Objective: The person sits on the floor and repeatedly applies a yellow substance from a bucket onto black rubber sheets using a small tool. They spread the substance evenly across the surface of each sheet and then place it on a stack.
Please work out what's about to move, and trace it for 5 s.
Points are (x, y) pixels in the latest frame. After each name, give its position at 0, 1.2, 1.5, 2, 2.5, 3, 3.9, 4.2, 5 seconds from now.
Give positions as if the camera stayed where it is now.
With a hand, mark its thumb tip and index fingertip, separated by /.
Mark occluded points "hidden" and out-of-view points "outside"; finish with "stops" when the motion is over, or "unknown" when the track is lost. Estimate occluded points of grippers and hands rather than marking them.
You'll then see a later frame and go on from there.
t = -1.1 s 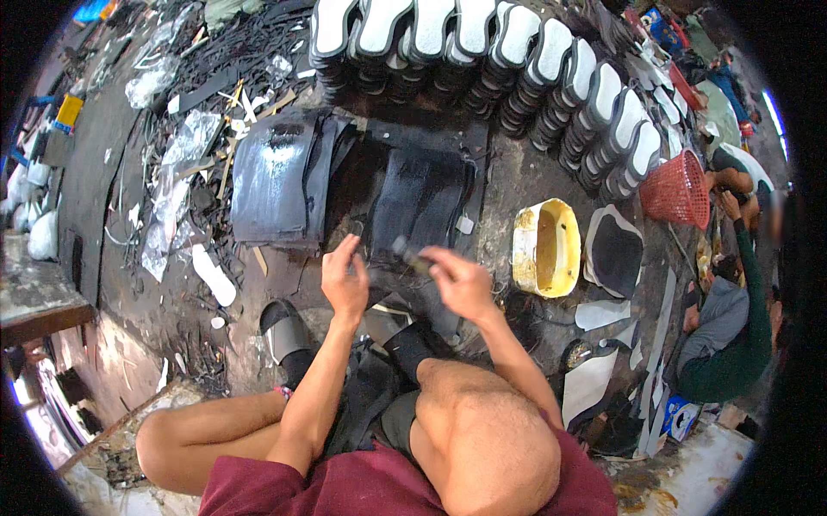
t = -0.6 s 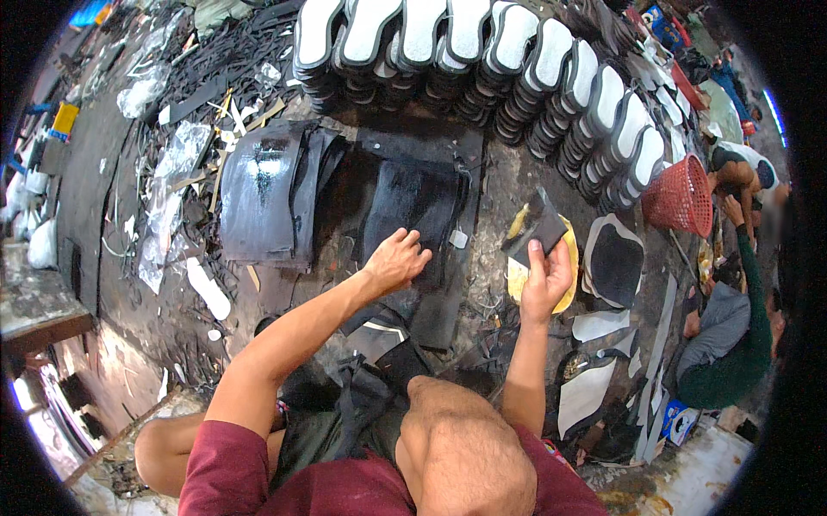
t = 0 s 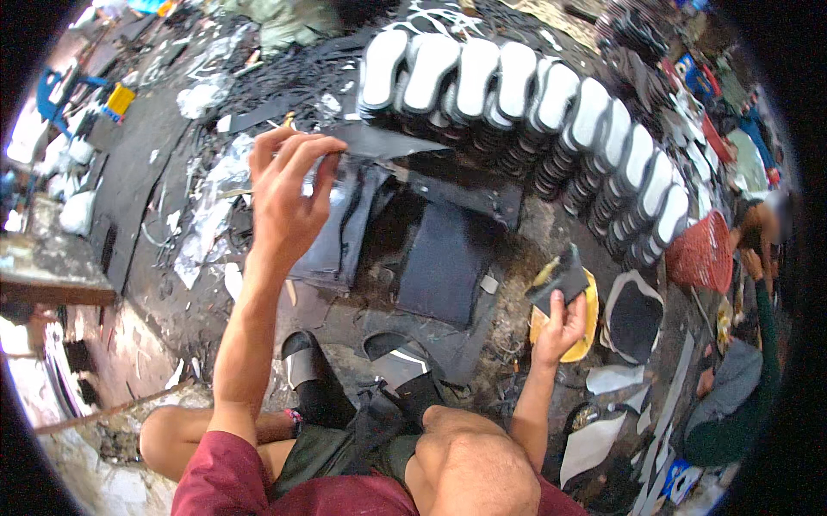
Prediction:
small dark scraper: (560, 283) (310, 338) (345, 266) (625, 296) (570, 305) (607, 359) (435, 197) (384, 265) (477, 199)
black rubber sheet: (368, 142) (313, 218) stops
left hand: (328, 161)/(337, 147) (413, 309)/(410, 288) (443, 329)/(449, 305) (431, 310)/(428, 310) (406, 315)/(397, 305) (420, 311)/(436, 293) (433, 321)/(446, 306) (433, 318)/(443, 298) (455, 323)/(464, 303)
right hand: (558, 292)/(564, 281) (335, 344)/(312, 335) (375, 285)/(364, 268) (626, 308)/(636, 299) (573, 315)/(581, 306) (615, 378)/(620, 363) (448, 208)/(444, 196) (412, 265)/(395, 263) (488, 216)/(483, 195)

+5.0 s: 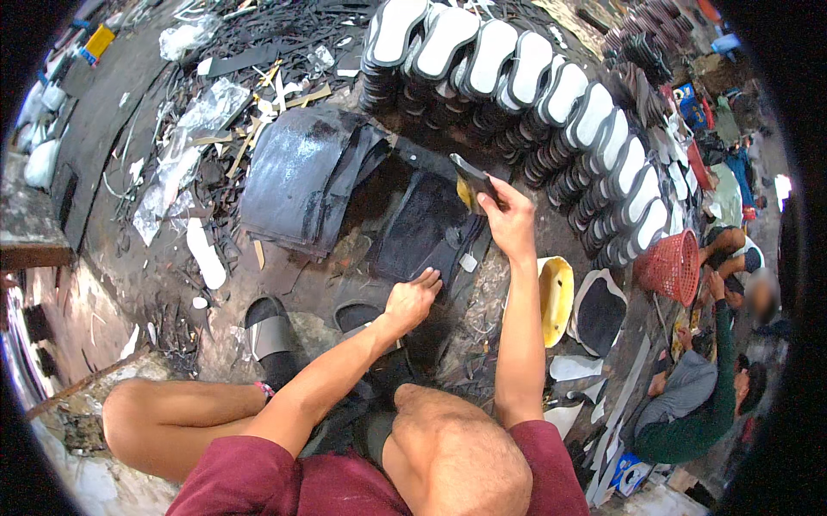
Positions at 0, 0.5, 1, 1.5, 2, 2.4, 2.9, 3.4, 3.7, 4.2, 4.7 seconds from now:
small dark scraper: (473, 179) (441, 218) (406, 276) (568, 250) (544, 245) (545, 236) (442, 206) (321, 122) (303, 160) (463, 207) (419, 193)
black rubber sheet: (424, 230) (424, 230) (424, 230) (424, 230) (406, 156) (280, 171) (288, 176) stops
left hand: (427, 300)/(438, 280) (416, 305)/(429, 290) (363, 283)/(357, 262) (401, 282)/(422, 257) (400, 160)/(400, 150) (265, 232)/(266, 221) (420, 292)/(429, 270) (413, 299)/(425, 278) (401, 296)/(414, 276) stops
right hand: (481, 198)/(480, 176) (463, 221)/(446, 215) (421, 288)/(410, 276) (561, 273)/(572, 254) (537, 264)/(545, 251) (538, 251)/(540, 248) (447, 230)/(442, 211) (340, 126)/(324, 120) (325, 165)/(306, 154) (460, 220)/(471, 207) (433, 201)/(423, 188)

